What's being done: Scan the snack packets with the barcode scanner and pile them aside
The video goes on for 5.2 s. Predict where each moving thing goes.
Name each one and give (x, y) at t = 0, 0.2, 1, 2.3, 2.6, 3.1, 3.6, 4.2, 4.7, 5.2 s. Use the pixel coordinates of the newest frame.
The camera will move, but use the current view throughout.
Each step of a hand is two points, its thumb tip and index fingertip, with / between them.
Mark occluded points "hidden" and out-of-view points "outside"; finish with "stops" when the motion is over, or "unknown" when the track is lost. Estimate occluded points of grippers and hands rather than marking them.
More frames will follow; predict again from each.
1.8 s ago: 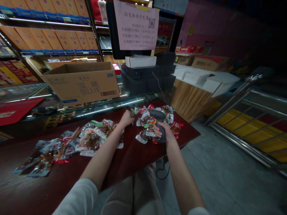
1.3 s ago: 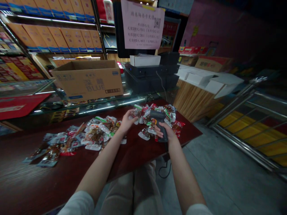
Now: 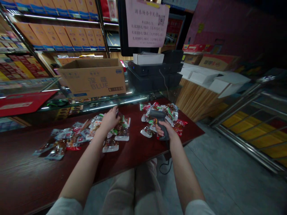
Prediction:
dark gray barcode scanner: (161, 121) (162, 121) (165, 111) (161, 114) (151, 128) (147, 129) (148, 130) (149, 129) (164, 122) (167, 119)
green-striped clear snack packet: hidden hidden hidden (136, 103) (128, 114) (126, 117) (126, 118) (124, 123) hidden hidden
left hand: (118, 116)/(118, 106) (111, 119)/(109, 111) (130, 113)/(130, 112) (135, 105)/(133, 102) (126, 115)/(126, 111) (125, 114)/(128, 115) (125, 115)/(128, 118) (123, 122)/(127, 116) (133, 121)/(135, 116) (148, 109)/(146, 106)
right hand: (159, 122)/(157, 122) (159, 121)/(157, 123) (163, 111)/(158, 111) (160, 116)/(157, 115) (147, 130)/(145, 127) (144, 131)/(144, 132) (144, 132)/(145, 132) (146, 131)/(144, 130) (161, 122)/(160, 125) (165, 119)/(166, 124)

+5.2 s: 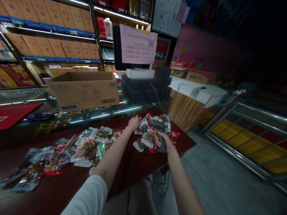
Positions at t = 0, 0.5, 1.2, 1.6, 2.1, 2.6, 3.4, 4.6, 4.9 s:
dark gray barcode scanner: (160, 131) (161, 132) (156, 139) (149, 140) (149, 141) (149, 140) (153, 140) (164, 139) (157, 143)
red-edged snack packet: (141, 122) (137, 121) (126, 126) (125, 131) (124, 132) (102, 131) (89, 137) stops
left hand: (141, 121)/(139, 117) (139, 122)/(135, 119) (123, 125)/(121, 121) (121, 128)/(119, 123) (122, 129)/(121, 124) (102, 130)/(101, 119) (112, 137)/(112, 133) (133, 126)/(130, 125) (127, 127)/(126, 125)
right hand: (158, 132)/(159, 137) (160, 132)/(158, 134) (153, 140)/(150, 140) (145, 141)/(143, 140) (145, 142)/(144, 142) (146, 142)/(143, 140) (149, 141)/(147, 139) (161, 140)/(160, 140) (153, 145)/(151, 141)

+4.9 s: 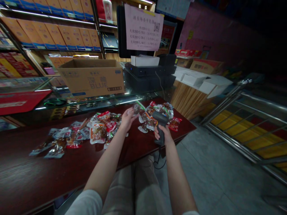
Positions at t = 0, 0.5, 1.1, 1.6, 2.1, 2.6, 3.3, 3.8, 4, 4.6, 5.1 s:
dark gray barcode scanner: (161, 125) (155, 126) (156, 126) (156, 126) (171, 122) (168, 123) (157, 123) stops
green-striped clear snack packet: (138, 108) (139, 114) (131, 117) (124, 120) (124, 120) (123, 120) (123, 120) (123, 120) (123, 120) hidden hidden
orange-striped clear snack packet: hidden hidden hidden hidden (143, 119) (143, 116) (140, 109) (142, 111) (143, 112) (115, 118) (116, 118)
left hand: (134, 111)/(132, 110) (136, 113)/(136, 111) (129, 112)/(126, 108) (126, 124)/(126, 118) (131, 120)/(130, 117) (141, 119)/(141, 116) (142, 114)/(137, 109) (142, 117)/(139, 112) (143, 116)/(141, 112) (115, 120)/(109, 112) (131, 128)/(130, 121)
right hand: (158, 125)/(155, 124) (152, 127)/(150, 126) (153, 126)/(153, 127) (153, 127)/(154, 129) (169, 122)/(166, 122) (166, 123)/(164, 124) (154, 123)/(152, 122) (155, 125)/(155, 126) stops

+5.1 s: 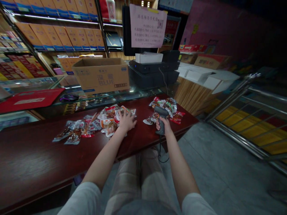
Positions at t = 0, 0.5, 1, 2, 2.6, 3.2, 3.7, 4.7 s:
dark gray barcode scanner: (161, 117) (162, 117) (166, 116) (165, 117) (161, 119) (161, 119) (161, 119) (172, 119)
orange-striped clear snack packet: hidden hidden (158, 114) (147, 106) (141, 109) (141, 110) (130, 113) (127, 113)
green-striped clear snack packet: (148, 121) (148, 121) (148, 121) (148, 121) (148, 121) (148, 121) (148, 121) (144, 113)
left hand: (137, 121)/(135, 115) (132, 122)/(131, 117) (131, 123)/(130, 118) (147, 112)/(144, 109) (142, 114)/(142, 109) (143, 114)/(142, 109) (140, 115)/(139, 108) (146, 117)/(145, 110)
right hand: (159, 117)/(159, 117) (160, 117)/(159, 117) (164, 116)/(162, 117) (164, 117)/(161, 117) (157, 119)/(155, 119) (157, 120)/(156, 119) (158, 119)/(156, 119) (168, 120)/(166, 119)

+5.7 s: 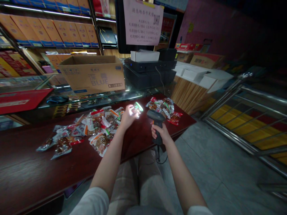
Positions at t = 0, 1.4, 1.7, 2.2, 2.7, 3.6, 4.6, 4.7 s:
dark gray barcode scanner: (157, 124) (175, 120) (174, 120) (148, 124) (147, 125) (179, 109) (171, 104) (170, 105)
green-striped clear snack packet: (136, 110) (124, 115) (124, 115) hidden hidden hidden hidden hidden
clear packet of dark brown snack: hidden (150, 104) (144, 105) (130, 111) (128, 112) (109, 111) hidden hidden
left hand: (136, 114)/(133, 106) (152, 108)/(148, 103) (147, 108)/(143, 104) (134, 114)/(131, 111) (129, 113)/(126, 111) (119, 115)/(111, 106) (164, 124)/(159, 112) (164, 124)/(158, 112)
right hand: (151, 124)/(152, 123) (173, 117)/(170, 120) (173, 118)/(171, 120) (143, 123)/(142, 122) (143, 124)/(143, 125) (177, 107)/(175, 109) (168, 101)/(164, 102) (167, 102)/(163, 102)

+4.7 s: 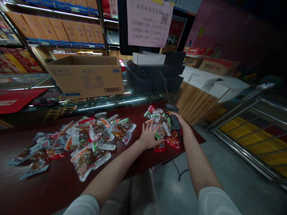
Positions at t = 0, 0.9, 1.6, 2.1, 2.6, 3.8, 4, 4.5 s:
dark gray barcode scanner: (174, 116) (172, 118) (172, 118) (169, 117) (168, 115) (143, 123) (141, 125) (147, 125)
green-striped clear snack packet: (159, 134) (159, 134) (159, 134) (159, 134) (144, 133) (114, 115) (116, 116) (110, 118)
heap of assorted snack packets: (95, 141) (89, 139) (78, 143) (78, 145) stops
left hand: (164, 141)/(159, 125) (132, 128)/(128, 121) (125, 130)/(123, 122) (157, 135)/(151, 120) (150, 137)/(141, 124) (120, 119)/(115, 108) (121, 118)/(117, 108) (113, 116)/(114, 120)
right hand: (171, 113)/(166, 112) (169, 114)/(164, 114) (169, 114)/(165, 114) (167, 114)/(163, 114) (165, 112)/(160, 111) (139, 126)/(138, 125) (136, 129)/(137, 128) (142, 127)/(145, 127)

